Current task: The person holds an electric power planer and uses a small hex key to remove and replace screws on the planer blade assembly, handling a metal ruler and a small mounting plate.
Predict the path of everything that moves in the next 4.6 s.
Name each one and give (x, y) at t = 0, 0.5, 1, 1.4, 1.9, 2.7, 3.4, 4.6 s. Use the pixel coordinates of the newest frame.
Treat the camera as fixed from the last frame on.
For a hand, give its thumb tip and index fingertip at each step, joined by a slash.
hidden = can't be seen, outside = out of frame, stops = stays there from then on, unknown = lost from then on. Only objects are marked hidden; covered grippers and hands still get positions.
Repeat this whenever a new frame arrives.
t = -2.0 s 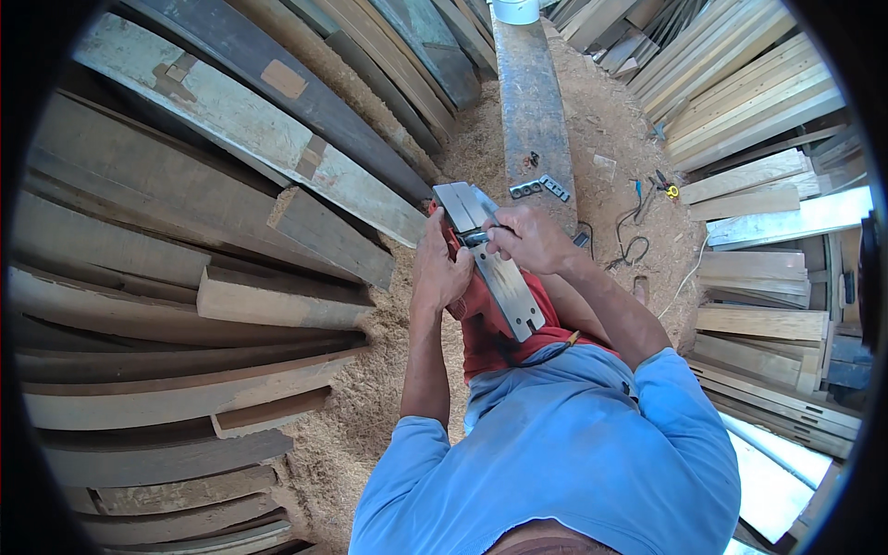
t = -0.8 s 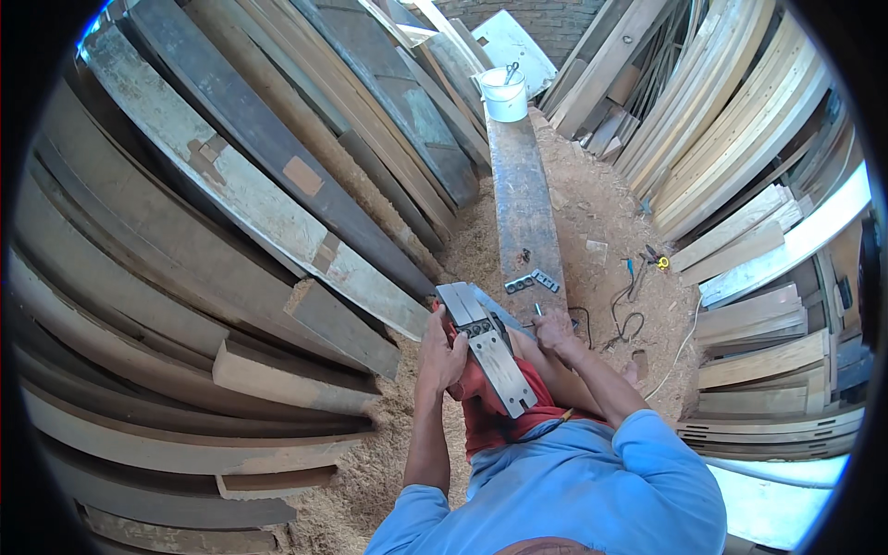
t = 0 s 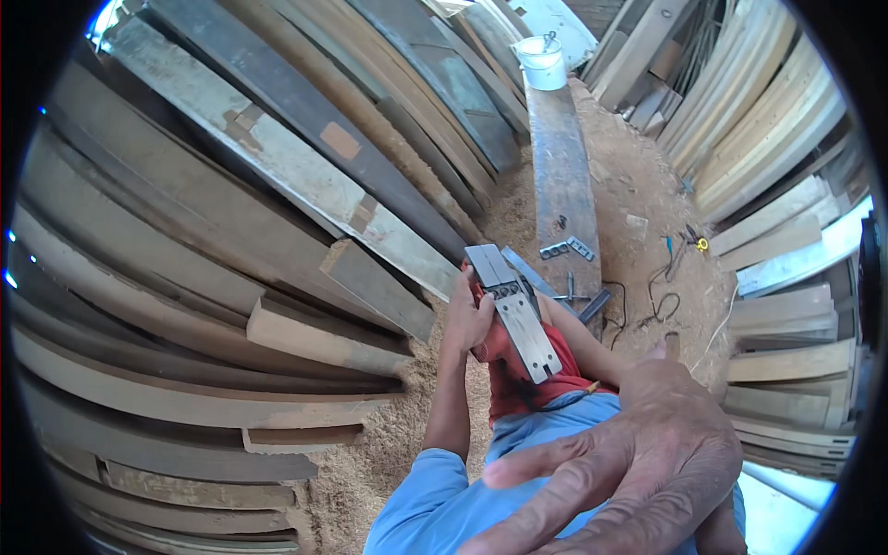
right hand: (707, 513)/(608, 537) (506, 296)/(508, 286) (512, 303)/(518, 303) (513, 300)/(513, 295) (510, 301)/(512, 299) stops

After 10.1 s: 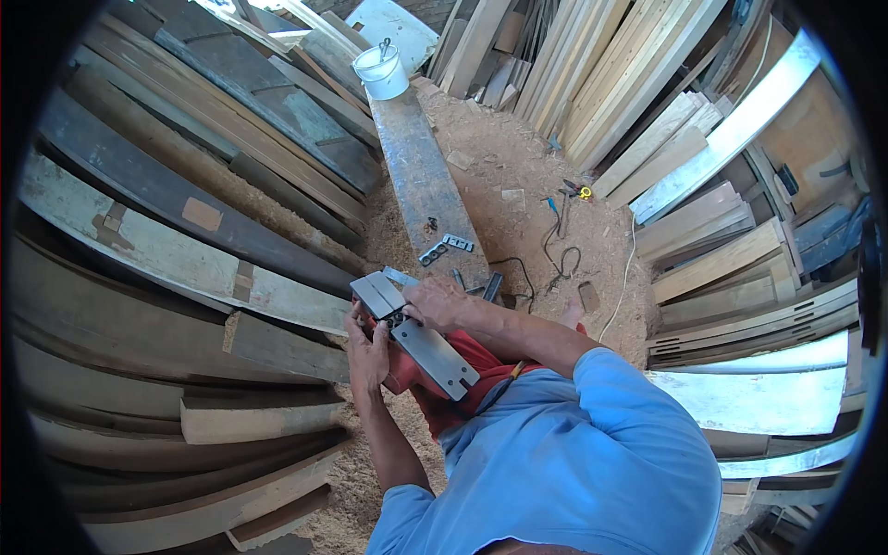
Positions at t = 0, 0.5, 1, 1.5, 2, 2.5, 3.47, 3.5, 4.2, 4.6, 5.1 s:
right hand: (409, 310)/(413, 301) (411, 311)/(416, 300) (415, 295)/(411, 296) (400, 316)/(402, 309) stops

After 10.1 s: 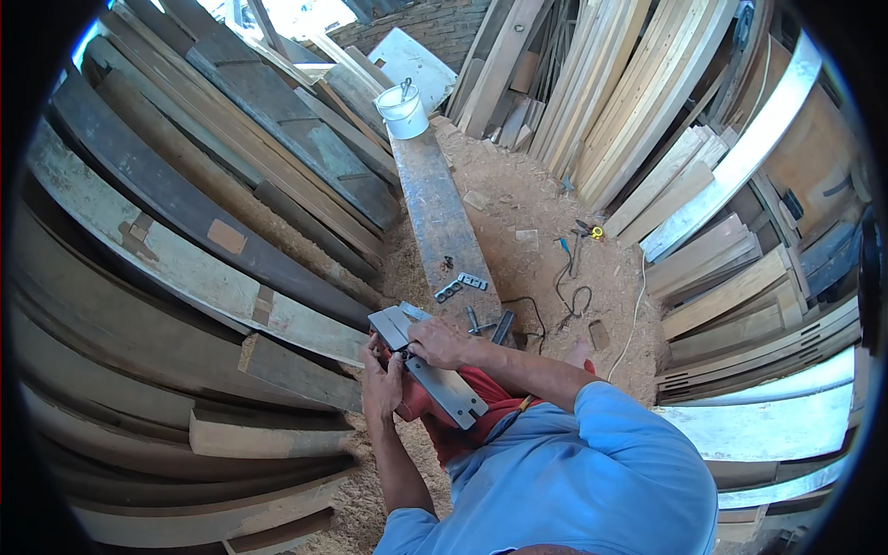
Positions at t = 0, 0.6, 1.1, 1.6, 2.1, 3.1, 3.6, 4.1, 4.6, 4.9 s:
right hand: (413, 348)/(417, 341) (415, 348)/(417, 341) (416, 347)/(418, 341) (422, 349)/(424, 343) (427, 347)/(425, 338) (421, 346)/(420, 340) (430, 331)/(417, 330) (452, 295)/(453, 302) (485, 312)/(481, 305) (491, 308)/(483, 298)

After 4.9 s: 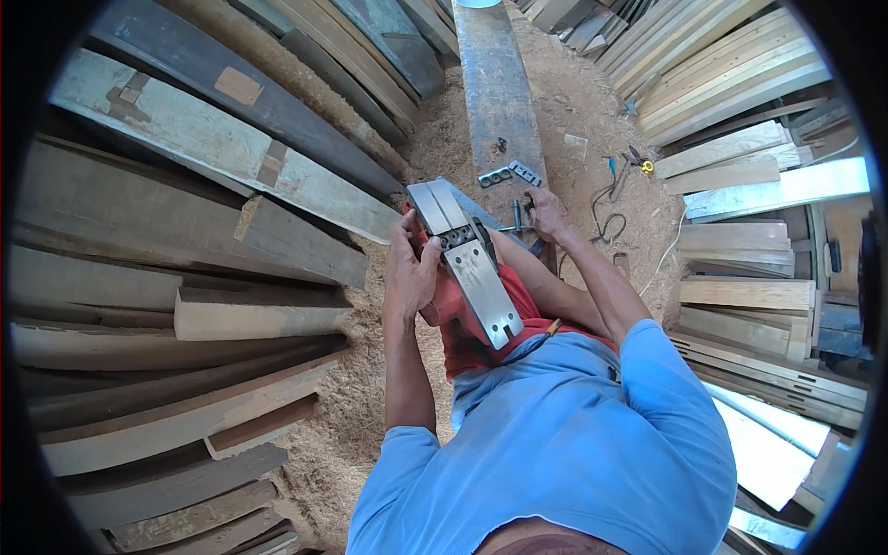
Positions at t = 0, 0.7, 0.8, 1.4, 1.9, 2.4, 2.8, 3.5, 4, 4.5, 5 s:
right hand: (533, 208)/(527, 194) (446, 242)/(452, 234) stops

